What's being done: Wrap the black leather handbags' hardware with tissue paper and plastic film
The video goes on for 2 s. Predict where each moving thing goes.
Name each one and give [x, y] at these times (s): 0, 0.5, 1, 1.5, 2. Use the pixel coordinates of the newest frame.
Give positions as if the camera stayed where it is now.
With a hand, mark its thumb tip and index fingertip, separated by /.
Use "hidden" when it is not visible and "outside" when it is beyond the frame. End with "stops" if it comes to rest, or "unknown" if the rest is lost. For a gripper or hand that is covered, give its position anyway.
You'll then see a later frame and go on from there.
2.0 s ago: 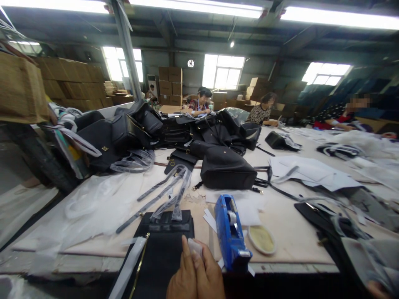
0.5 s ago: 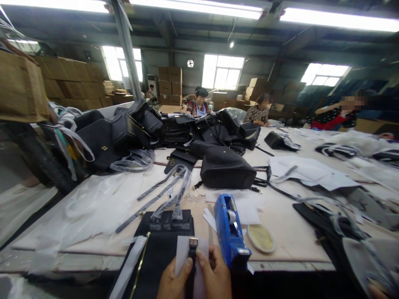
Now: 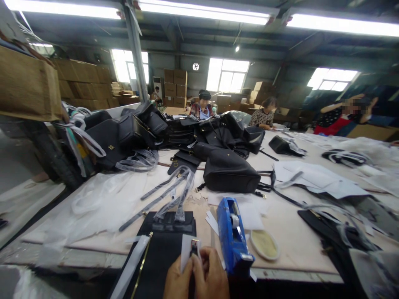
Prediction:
white tissue paper sheet: [187, 253] [193, 261] [195, 263] [195, 261] [203, 265]
left hand: [195, 255]/[199, 253] [198, 258]/[201, 278] [201, 271]/[207, 268] [201, 258]/[202, 256] [201, 270]/[205, 259]
right hand: [197, 255]/[199, 256] [197, 253]/[199, 252] [202, 248]/[207, 256] [204, 248]/[204, 255] [207, 249]/[208, 260]

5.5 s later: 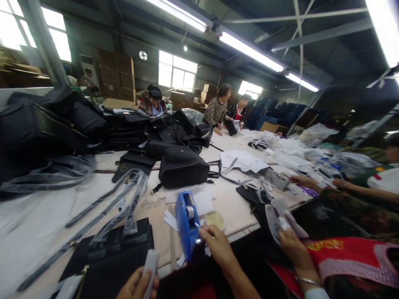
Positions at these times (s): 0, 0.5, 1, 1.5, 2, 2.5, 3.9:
white tissue paper sheet: hidden hidden hidden [150, 278] [155, 274] [154, 276] [148, 295]
piece of clear tape: [201, 230] [199, 241] [202, 242] [169, 275] [158, 274] hidden hidden
right hand: [202, 228]/[202, 236] [205, 241]/[207, 252] [204, 247]/[208, 258] [172, 279]/[173, 290] [163, 269]/[166, 281] [161, 270]/[170, 269] [159, 257]/[159, 253]

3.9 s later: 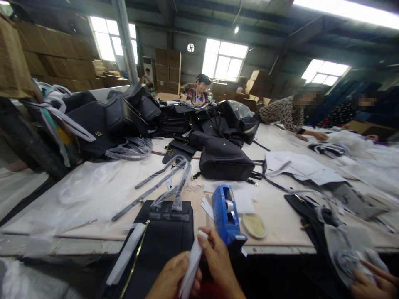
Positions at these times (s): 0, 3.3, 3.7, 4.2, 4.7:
white tissue paper sheet: [193, 262] [193, 251] [194, 253] [195, 254] [190, 248]
piece of clear tape: hidden [232, 268] [197, 257] hidden hidden
left hand: [191, 253]/[200, 267] [196, 253]/[195, 270] [200, 256]/[199, 266] [195, 258]/[198, 266] [191, 251]/[197, 256]
right hand: [203, 237]/[200, 233] [231, 263]/[233, 276] [201, 260]/[197, 269] [203, 256]/[201, 235] [201, 247]/[204, 231]

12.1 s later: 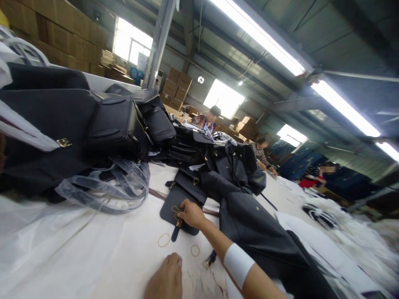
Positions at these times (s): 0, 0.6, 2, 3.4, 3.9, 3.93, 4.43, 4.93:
bunch of yellow rubber bands: [176, 211] [183, 217] [188, 258] hidden hidden hidden [160, 243] [155, 243]
yellow rubber band: [195, 250] [195, 250] hidden [195, 252] [186, 249] [186, 249] hidden hidden
yellow rubber band: [164, 240] [164, 240] [164, 240] [164, 240] [164, 240] [164, 240] [168, 236] [172, 243]
left hand: [176, 261]/[181, 268] [177, 257]/[181, 262] [189, 254]/[191, 260] [187, 253]/[189, 246] [177, 245]/[184, 244] [178, 245]/[184, 245] [165, 238]/[166, 246] [162, 243]/[161, 252]
right hand: [179, 213]/[182, 209] [183, 219]/[187, 222] [192, 261]/[193, 262] [200, 250]/[198, 250] [190, 250]/[190, 253] [189, 249]/[189, 252] [173, 235]/[171, 234] [178, 240]/[177, 245]

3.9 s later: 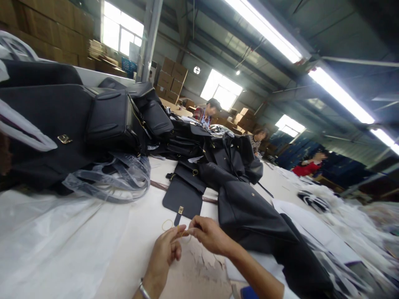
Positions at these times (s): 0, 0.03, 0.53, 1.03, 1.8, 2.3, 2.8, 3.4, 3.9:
bunch of yellow rubber bands: hidden hidden [164, 227] [159, 227] [169, 233] [167, 230] [165, 227] [168, 226] [169, 225]
yellow rubber band: [195, 172] [195, 172] [195, 172] [195, 172] [195, 172] [196, 166] [191, 180] [174, 221] [171, 226]
left hand: [180, 228]/[186, 227] [180, 228]/[186, 228] [168, 222]/[170, 230] [166, 227]/[165, 235] [171, 222]/[171, 230] unknown
right hand: [191, 231]/[191, 234] [190, 230]/[190, 233] [175, 221]/[173, 220] [180, 224]/[180, 228] [182, 204]/[181, 209] [192, 172]/[195, 169] [192, 179]/[193, 182] [172, 220]/[176, 223] [172, 227]/[176, 230]

